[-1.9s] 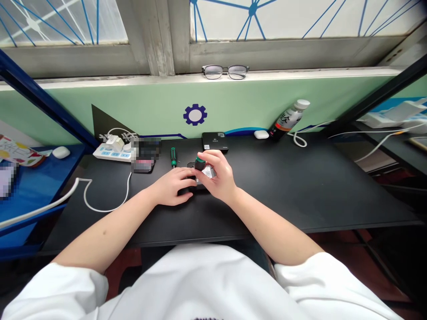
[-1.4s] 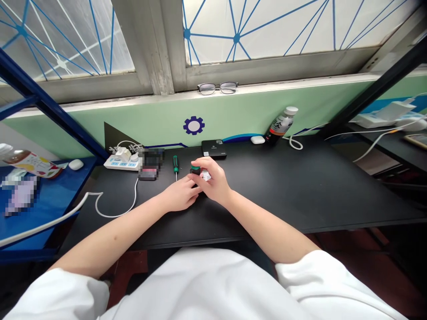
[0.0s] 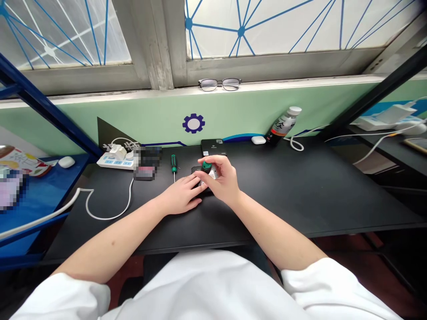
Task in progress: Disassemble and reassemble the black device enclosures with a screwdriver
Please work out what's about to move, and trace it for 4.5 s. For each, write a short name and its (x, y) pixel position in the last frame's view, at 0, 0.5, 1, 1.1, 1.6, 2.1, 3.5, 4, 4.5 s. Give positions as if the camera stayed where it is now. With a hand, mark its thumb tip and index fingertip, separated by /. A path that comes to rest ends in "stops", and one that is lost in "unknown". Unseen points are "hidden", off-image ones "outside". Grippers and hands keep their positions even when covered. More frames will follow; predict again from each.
long green and black screwdriver: (206, 169) (202, 172) (203, 169) (201, 169) (205, 165) (210, 164) (227, 151) (225, 151) (223, 152)
right hand: (201, 172)/(204, 162) (212, 165)/(200, 161) (209, 168)/(200, 156) (209, 166)/(198, 156) (200, 169)/(203, 157) (205, 166)/(212, 154) (222, 150)/(229, 141) (220, 153)/(226, 143) (218, 155)/(222, 145)

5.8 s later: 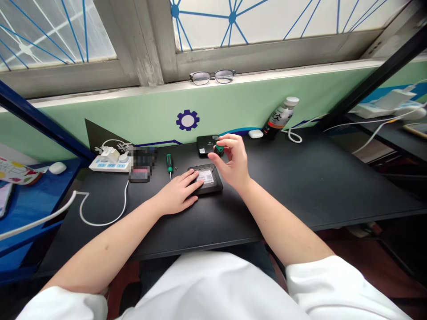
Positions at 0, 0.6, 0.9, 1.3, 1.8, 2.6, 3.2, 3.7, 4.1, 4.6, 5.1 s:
left hand: (195, 196)/(203, 182) (195, 196)/(203, 182) (195, 196)/(203, 182) (195, 197)/(203, 182) (195, 197)/(203, 182) (195, 197)/(203, 182) (195, 197)/(203, 182) (195, 196)/(203, 182) (194, 196)/(203, 183) (194, 196)/(203, 180) (186, 179)/(184, 168)
right hand: (213, 153)/(216, 145) (225, 148)/(213, 141) (219, 149)/(218, 144) (223, 146)/(218, 137) (215, 152)/(218, 144) (216, 150)/(218, 139) (218, 149)/(220, 137) (221, 148)/(227, 136) (225, 147)/(233, 136) (217, 153)/(226, 143) (217, 152)/(226, 141)

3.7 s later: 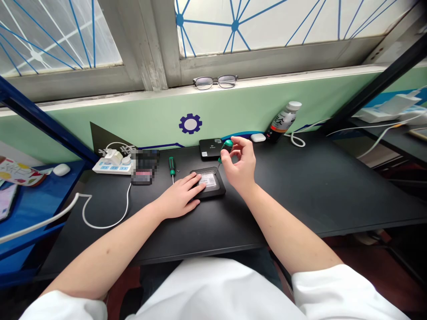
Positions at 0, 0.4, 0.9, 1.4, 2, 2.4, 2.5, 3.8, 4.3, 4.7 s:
long green and black screwdriver: (224, 151) (225, 154) (218, 161) (220, 159) (236, 145) (230, 154) (230, 157) (245, 169) stops
small green and black screwdriver: (172, 170) (172, 170) (172, 170) (172, 170) (173, 167) (169, 165) (172, 163) (162, 162) (162, 161) (169, 162)
left hand: (197, 200)/(205, 186) (197, 199)/(205, 186) (196, 199)/(206, 184) (188, 181)/(187, 171) (175, 171)/(172, 164) (173, 168)/(167, 157) (174, 167)/(168, 155) (167, 159)/(159, 159) (166, 159)/(158, 156) (175, 163)/(165, 161)
right hand: (224, 151)/(230, 139) (228, 151)/(236, 139) (220, 156)/(229, 146) (221, 155)/(229, 145) (231, 147)/(230, 136) (231, 161)/(229, 156) (230, 162)/(229, 158) (191, 192)/(188, 170) stops

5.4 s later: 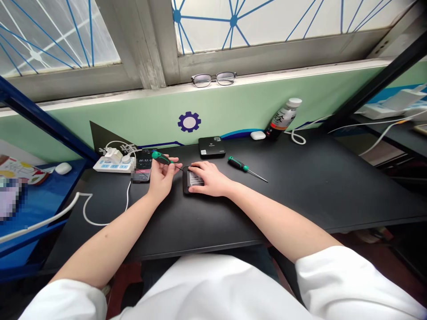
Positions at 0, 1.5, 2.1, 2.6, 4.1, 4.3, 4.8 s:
left hand: (175, 165)/(169, 160) (166, 159)/(163, 160) (166, 161)/(144, 151) (171, 162)/(153, 152) (172, 163)/(154, 155) (172, 163)/(153, 155) (173, 163)/(157, 154)
right hand: (188, 191)/(186, 169) (191, 197)/(186, 170) (199, 200)/(185, 172) (202, 206)/(186, 177) stops

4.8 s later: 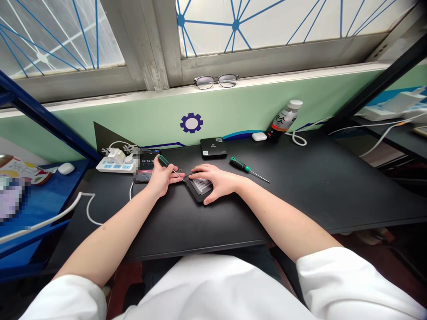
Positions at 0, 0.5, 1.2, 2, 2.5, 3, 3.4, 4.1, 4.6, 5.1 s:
small green and black screwdriver: (169, 166) (167, 166) (167, 167) (165, 167) (166, 167) (177, 173) (167, 166) (168, 168) (164, 167) (163, 167)
left hand: (175, 164)/(160, 154) (173, 164)/(155, 154) (175, 164)/(156, 154) (171, 164)/(149, 157) (171, 165)/(154, 156) (182, 170)/(167, 158) (173, 162)/(159, 157) (176, 163)/(166, 166) (173, 161)/(164, 165) (172, 161)/(163, 164)
right hand: (205, 205)/(188, 178) (204, 204)/(189, 176) (204, 203)/(188, 176) (203, 203)/(188, 176) (203, 203)/(188, 176) (203, 197)/(191, 171) (202, 199)/(190, 172) unknown

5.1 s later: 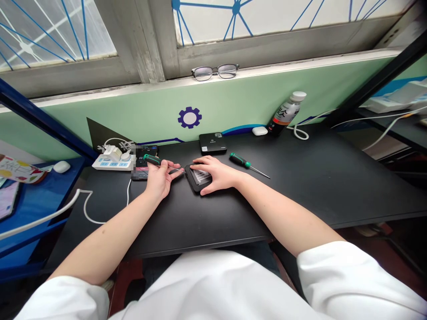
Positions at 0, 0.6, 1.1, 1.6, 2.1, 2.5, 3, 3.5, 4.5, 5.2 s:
small green and black screwdriver: (160, 164) (162, 164) (163, 165) (167, 166) (169, 167) (171, 168) (171, 168) (175, 170) (171, 168) (173, 161)
left hand: (170, 157)/(160, 161) (172, 157)/(164, 163) (172, 158)/(167, 165) (174, 162)/(169, 165) (176, 164)/(171, 166) (179, 165)/(173, 167) (179, 164)/(173, 166) (183, 168)/(177, 170) (177, 169)/(171, 170) (194, 199)/(183, 154)

